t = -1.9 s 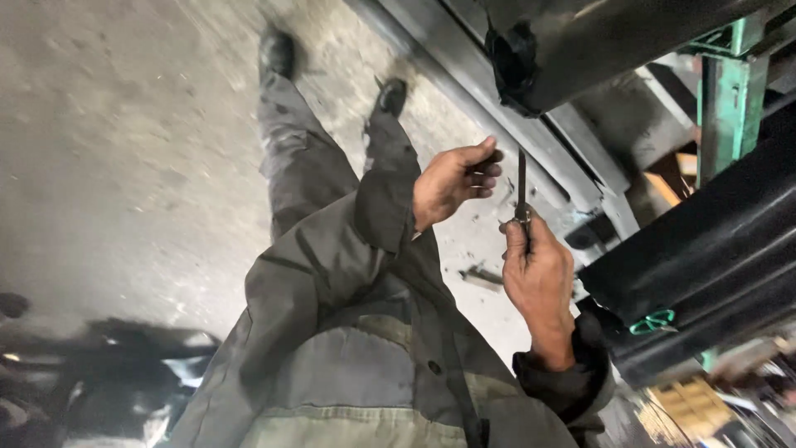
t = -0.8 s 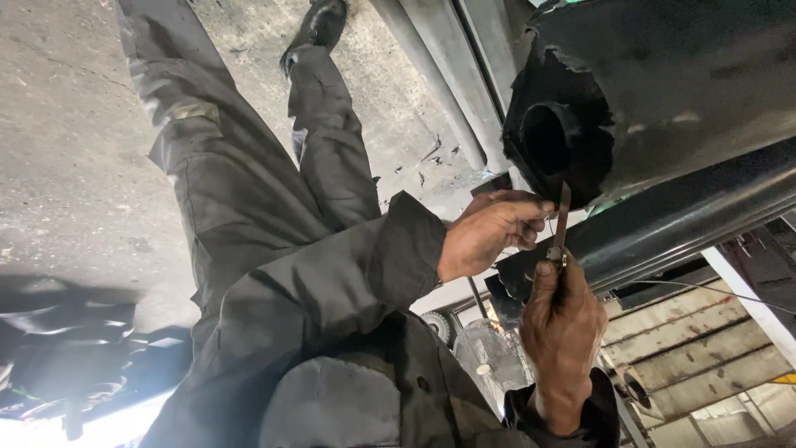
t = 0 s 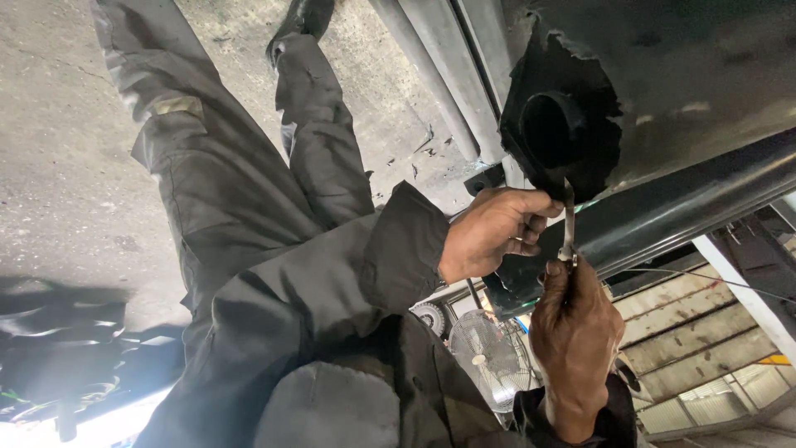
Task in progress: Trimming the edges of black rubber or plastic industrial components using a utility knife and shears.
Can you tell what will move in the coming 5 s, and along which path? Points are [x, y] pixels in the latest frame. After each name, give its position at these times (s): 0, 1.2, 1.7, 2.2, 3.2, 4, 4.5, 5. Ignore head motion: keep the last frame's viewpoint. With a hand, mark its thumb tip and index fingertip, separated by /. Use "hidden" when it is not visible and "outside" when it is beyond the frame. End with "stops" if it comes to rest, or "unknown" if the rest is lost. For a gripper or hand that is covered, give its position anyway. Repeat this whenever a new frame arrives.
utility knife: [567, 246] [560, 230] [551, 214] [550, 213] [542, 201] [529, 172] [502, 192] [482, 207]
left hand: [553, 205]/[554, 218] [544, 216]/[545, 222] [536, 219]/[537, 223] [535, 220]/[537, 221] [526, 222]/[525, 224] [519, 230]/[518, 228] [511, 232]/[517, 219] [485, 230]/[485, 223]
right hand: [556, 263]/[564, 259] [549, 247]/[561, 251] [538, 228]/[547, 226] [537, 232]/[552, 231] [520, 224]/[537, 212] [494, 199]/[521, 177] [506, 178]/[514, 167] [501, 165]/[510, 158]

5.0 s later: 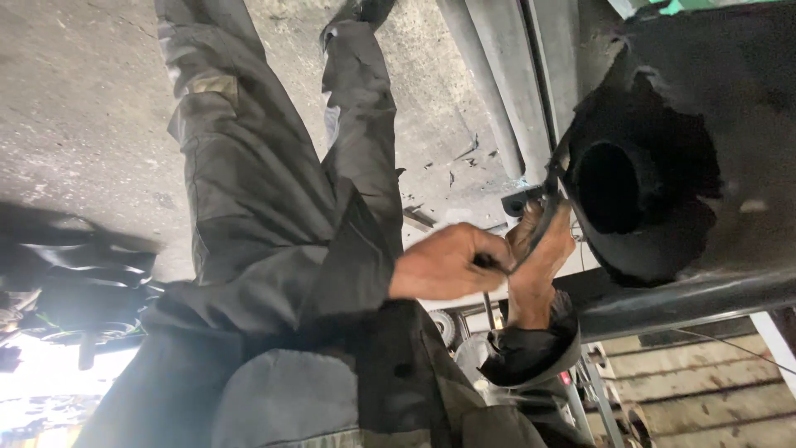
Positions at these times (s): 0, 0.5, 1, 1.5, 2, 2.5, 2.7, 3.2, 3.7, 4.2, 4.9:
utility knife: [505, 246] [489, 251] [449, 194] [485, 159] [521, 124] [523, 209] [524, 245] [528, 260] [529, 245] [515, 218] [519, 202]
long black rubber strip: [542, 224] [537, 218] [520, 205] [533, 239] [533, 239] [533, 239] [533, 239] [533, 239] [533, 239] [533, 239] [514, 223]
left hand: [499, 281]/[503, 271] [547, 183]/[574, 156] [518, 173]/[525, 168] [515, 207]/[531, 200] [522, 236]/[545, 249] [522, 220]/[537, 247] [517, 222]/[530, 244] [514, 227]/[526, 247] [531, 205]/[540, 241] [494, 236]/[516, 244] [513, 258]/[535, 256]
right hand: [534, 207]/[547, 200] [483, 259]/[481, 256] [444, 191]/[441, 184] [488, 109]/[490, 101] [512, 124]/[507, 114] [515, 208]/[522, 201] [513, 247]/[525, 243] [518, 260]/[540, 265] [509, 251]/[521, 261] [496, 217]/[511, 224] [501, 198]/[511, 207]

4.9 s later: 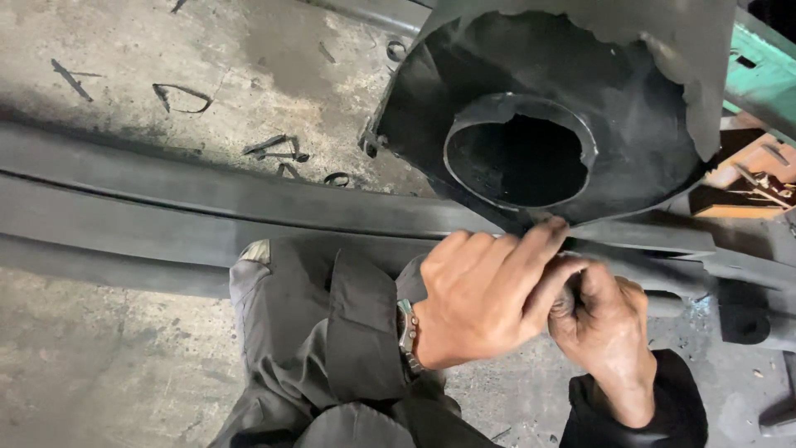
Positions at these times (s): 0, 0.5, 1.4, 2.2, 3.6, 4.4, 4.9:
utility knife: [559, 254] [547, 246] [527, 242] [461, 191] [458, 248] [404, 185] [376, 147]
long black rubber strip: [570, 264] [587, 303] [572, 298] [529, 259] [368, 159] [340, 154] [351, 156]
left hand: [575, 266]/[557, 223] [549, 294]/[569, 268] [545, 285]/[566, 281] [538, 323]/[554, 323] [435, 179]/[382, 97] [372, 163]/[359, 145] [382, 167]/[367, 162]
right hand: [546, 275]/[564, 267] [543, 277]/[555, 271] [523, 261]/[516, 242] [436, 210]/[439, 206] [447, 252]/[450, 236] [392, 194]/[399, 190] [345, 172]/[349, 165]

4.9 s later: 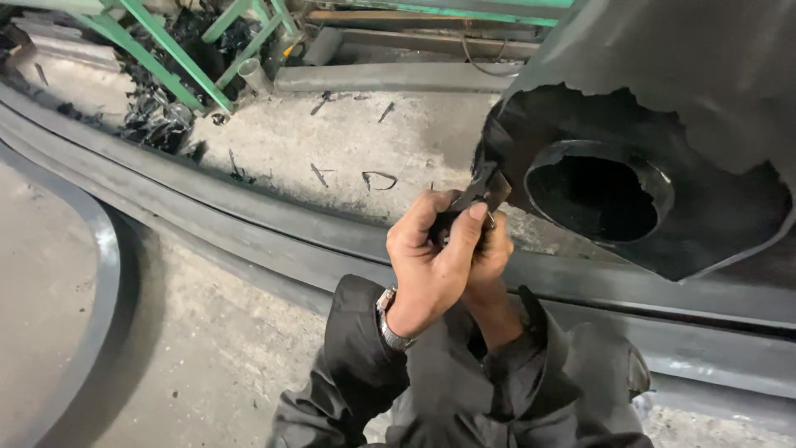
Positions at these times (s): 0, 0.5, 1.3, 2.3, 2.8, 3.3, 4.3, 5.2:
utility knife: [493, 199] [489, 202] [499, 197] [472, 116] [428, 216] [550, 361] [668, 317] [638, 216]
long black rubber strip: [463, 205] [463, 214] [477, 206] [446, 299] [320, 228] [401, 221] hidden hidden
short curled black rubber strip: [644, 165] [644, 165] [644, 165] [644, 165] [644, 165] [644, 165] [588, 171] [589, 175]
left hand: [478, 210]/[466, 207] [482, 215]/[465, 197] [475, 224]/[468, 202] [456, 304]/[444, 284] [339, 249]/[338, 257] [408, 217]/[406, 217] [602, 205]/[585, 203] [596, 211]/[582, 203]
right hand: [465, 220]/[470, 216] [477, 227]/[460, 224] [493, 243]/[482, 231] [435, 130]/[436, 95] [415, 237]/[413, 220] [545, 370]/[545, 372] [662, 337]/[755, 312] [646, 276]/[656, 223]

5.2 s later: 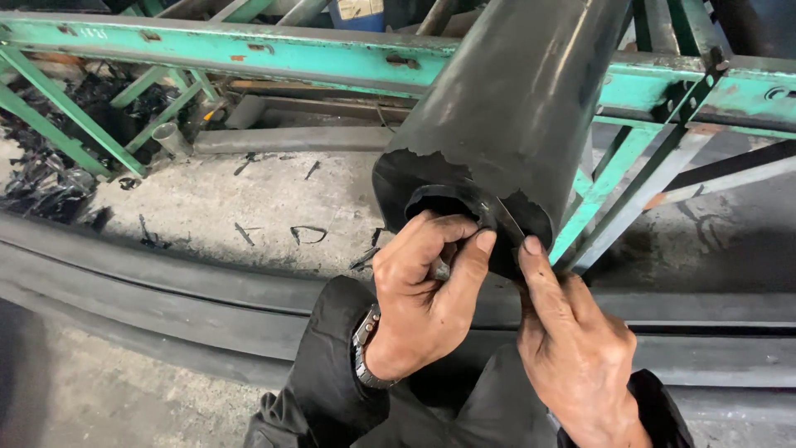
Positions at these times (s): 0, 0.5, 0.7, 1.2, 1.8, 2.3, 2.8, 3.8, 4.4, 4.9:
utility knife: [520, 239] [521, 253] [514, 241] [517, 249] [524, 255] [525, 258] [533, 275] [519, 260] [508, 225] [501, 224]
short curled black rubber strip: [483, 212] [481, 217] [477, 218] [476, 221] [480, 220] [476, 218] [487, 220] [495, 220] [505, 227] [481, 216]
left hand: [486, 235]/[475, 230] [483, 235]/[472, 232] [482, 237]/[471, 234] [485, 238]/[477, 237] [487, 242]/[479, 240] [491, 242]/[483, 241] [493, 246]/[486, 241] [501, 248]/[494, 241] [497, 259]/[494, 251] [450, 253]/[446, 233]
right hand: [535, 284]/[530, 242] [536, 298]/[537, 260] [532, 289]/[524, 252] [533, 294]/[528, 257] [543, 311]/[539, 265] [543, 313]/[539, 266] [550, 320]/[550, 277] [516, 291]/[542, 263] [506, 277]/[522, 241] [509, 268]/[516, 221]

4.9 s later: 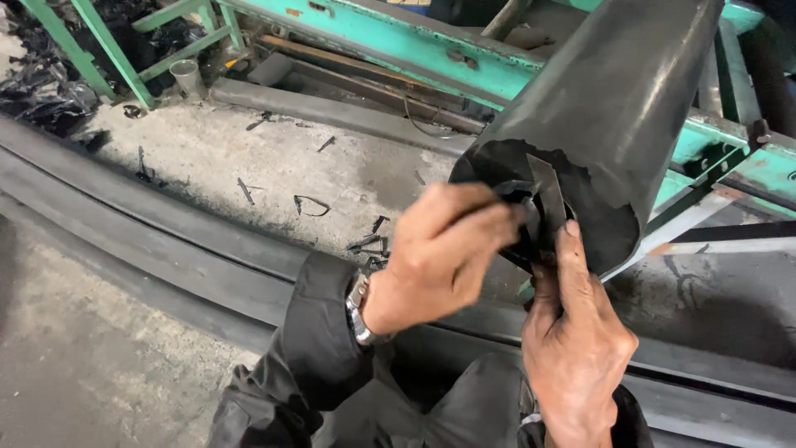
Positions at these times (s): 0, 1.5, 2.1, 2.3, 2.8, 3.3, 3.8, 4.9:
utility knife: [553, 224] [561, 241] [584, 234] [570, 231] [572, 232] [580, 246] [560, 242] [567, 231]
short curled black rubber strip: [530, 214] [530, 219] [550, 227] [550, 227] [550, 227] [533, 206] [522, 213] [519, 210]
left hand: [512, 237]/[520, 216] [513, 205]/[536, 181] [478, 187]/[487, 166] [465, 186]/[498, 148] [457, 195]/[491, 158] [505, 195]/[501, 182] [495, 199]/[488, 183] [469, 228]/[459, 188]
right hand: [548, 267]/[572, 224] [568, 277]/[586, 239] [600, 278]/[608, 231] [588, 277]/[591, 228] [599, 275]/[591, 228] [599, 290]/[604, 246] [583, 280]/[564, 227] [633, 268]/[570, 223]

